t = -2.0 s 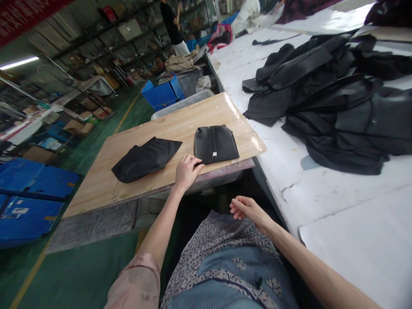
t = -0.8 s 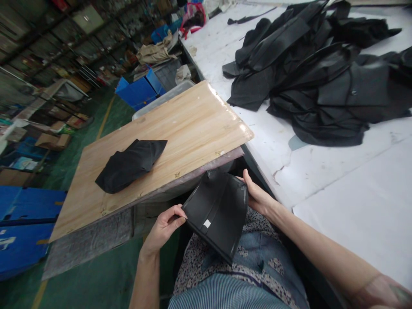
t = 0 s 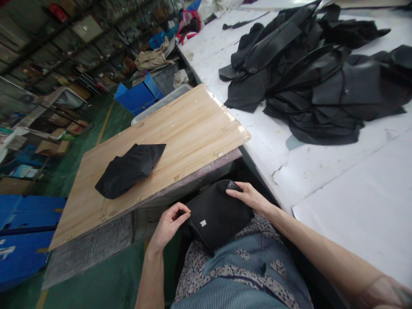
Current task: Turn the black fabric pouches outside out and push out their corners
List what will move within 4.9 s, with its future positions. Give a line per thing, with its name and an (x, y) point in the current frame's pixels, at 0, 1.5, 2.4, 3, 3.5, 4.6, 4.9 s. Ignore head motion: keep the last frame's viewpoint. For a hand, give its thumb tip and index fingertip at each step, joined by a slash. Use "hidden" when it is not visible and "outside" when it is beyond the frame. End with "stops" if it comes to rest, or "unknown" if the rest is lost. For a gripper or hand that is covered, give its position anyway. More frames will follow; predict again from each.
black fabric pouch with white label: (218, 214) (227, 216) (211, 206) stops
left hand: (190, 214)/(189, 214) (199, 202)/(200, 199) (182, 199)/(182, 193) (184, 200)/(187, 197) (181, 201)/(184, 201) (181, 200)/(184, 205) (180, 202)/(183, 207)
right hand: (227, 191)/(225, 191) (227, 191)/(222, 191) (228, 188)/(228, 188) (230, 184)/(231, 188) (231, 182)/(235, 188) stops

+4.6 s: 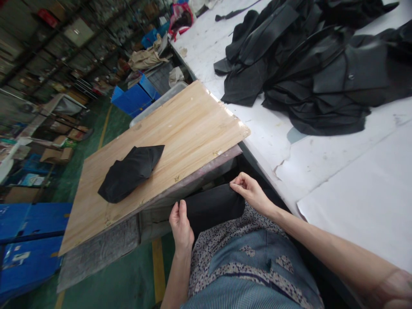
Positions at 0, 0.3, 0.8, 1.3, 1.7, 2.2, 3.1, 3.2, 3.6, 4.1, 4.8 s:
black fabric pouch with white label: (214, 207) (211, 205) (213, 206) (214, 207) (220, 207) (229, 216) (227, 223) (227, 223) (228, 222) (231, 221) (232, 221)
left hand: (182, 201)/(186, 205) (182, 203)/(185, 208) (182, 201)/(186, 207) (185, 201)/(189, 206) (200, 200)/(199, 196) (222, 197)/(223, 207) (222, 199)/(221, 204) (223, 201)/(221, 204) (223, 201)/(221, 204) (224, 202)/(222, 205) (226, 203)/(224, 206)
right hand: (231, 183)/(237, 186) (230, 183)/(237, 187) (231, 183)/(238, 187) (230, 184)/(238, 189) (227, 190)/(235, 193) (223, 197)/(231, 199) (223, 209)/(228, 209) (223, 210)/(228, 209) (223, 205)/(228, 206) (226, 203)/(229, 199) (229, 204)/(229, 199)

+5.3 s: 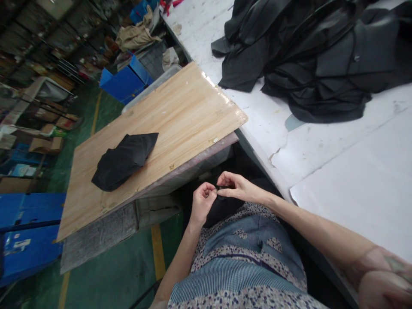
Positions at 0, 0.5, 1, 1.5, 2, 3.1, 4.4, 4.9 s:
black fabric pouch with white label: (223, 207) (223, 209) (223, 206) (222, 207) (221, 207) (213, 205) (206, 200) (207, 194)
left hand: (217, 189)/(215, 192) (217, 189)/(215, 192) (217, 188)/(216, 192) (221, 195)/(216, 193) (219, 194)/(214, 194) (208, 187)/(206, 191) (190, 187)/(188, 193) (187, 187)/(182, 195)
right hand: (218, 193)/(220, 187) (219, 199)/(217, 192) (217, 191)/(221, 192) (217, 192)/(223, 191) (217, 191)/(223, 192) (220, 189)/(224, 187) (217, 189)/(226, 191) (220, 180)/(228, 180)

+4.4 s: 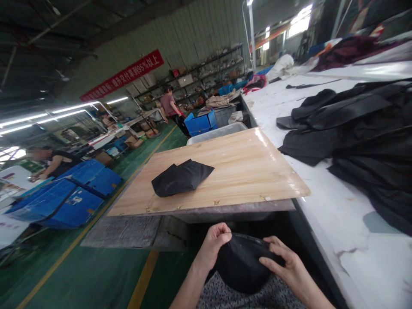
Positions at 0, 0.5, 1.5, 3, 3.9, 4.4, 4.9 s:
black fabric pouch with white label: (243, 262) (248, 254) (249, 257) (254, 265) (252, 261) (255, 260) (254, 255)
left hand: (232, 235)/(226, 240) (229, 234)/(220, 238) (234, 235)/(224, 241) (241, 242)/(235, 248) (235, 240)/(227, 246) stops
right hand: (260, 256)/(267, 264) (269, 247)/(275, 253) (265, 255)/(267, 255) (264, 253)/(266, 256) (266, 255)/(273, 257) (269, 248)/(277, 253) (268, 245)/(278, 252)

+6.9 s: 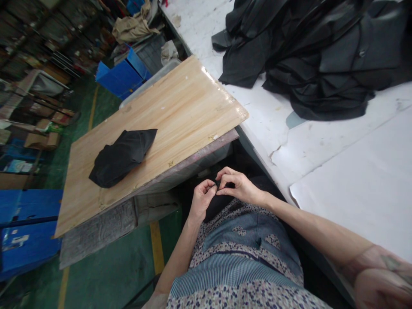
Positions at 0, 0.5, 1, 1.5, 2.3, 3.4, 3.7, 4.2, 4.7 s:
black fabric pouch with white label: (219, 203) (223, 201) (225, 200) (224, 200) (221, 198) (214, 199) (211, 197) (206, 200) (211, 193)
left hand: (218, 186)/(216, 190) (219, 188)/(218, 193) (221, 189)/(220, 194) (220, 188)/(219, 193) (216, 186)/(217, 190) (206, 187)/(205, 196) (199, 186)/(197, 197) (176, 185)/(178, 184) (176, 184)/(178, 182)
right hand: (217, 192)/(223, 191) (218, 190)/(221, 183) (223, 190)/(223, 184) (220, 188)/(221, 185) (218, 186)/(221, 185) (217, 192)/(223, 189) (217, 188)/(225, 189) (219, 187)/(223, 181) (227, 163)/(236, 174)

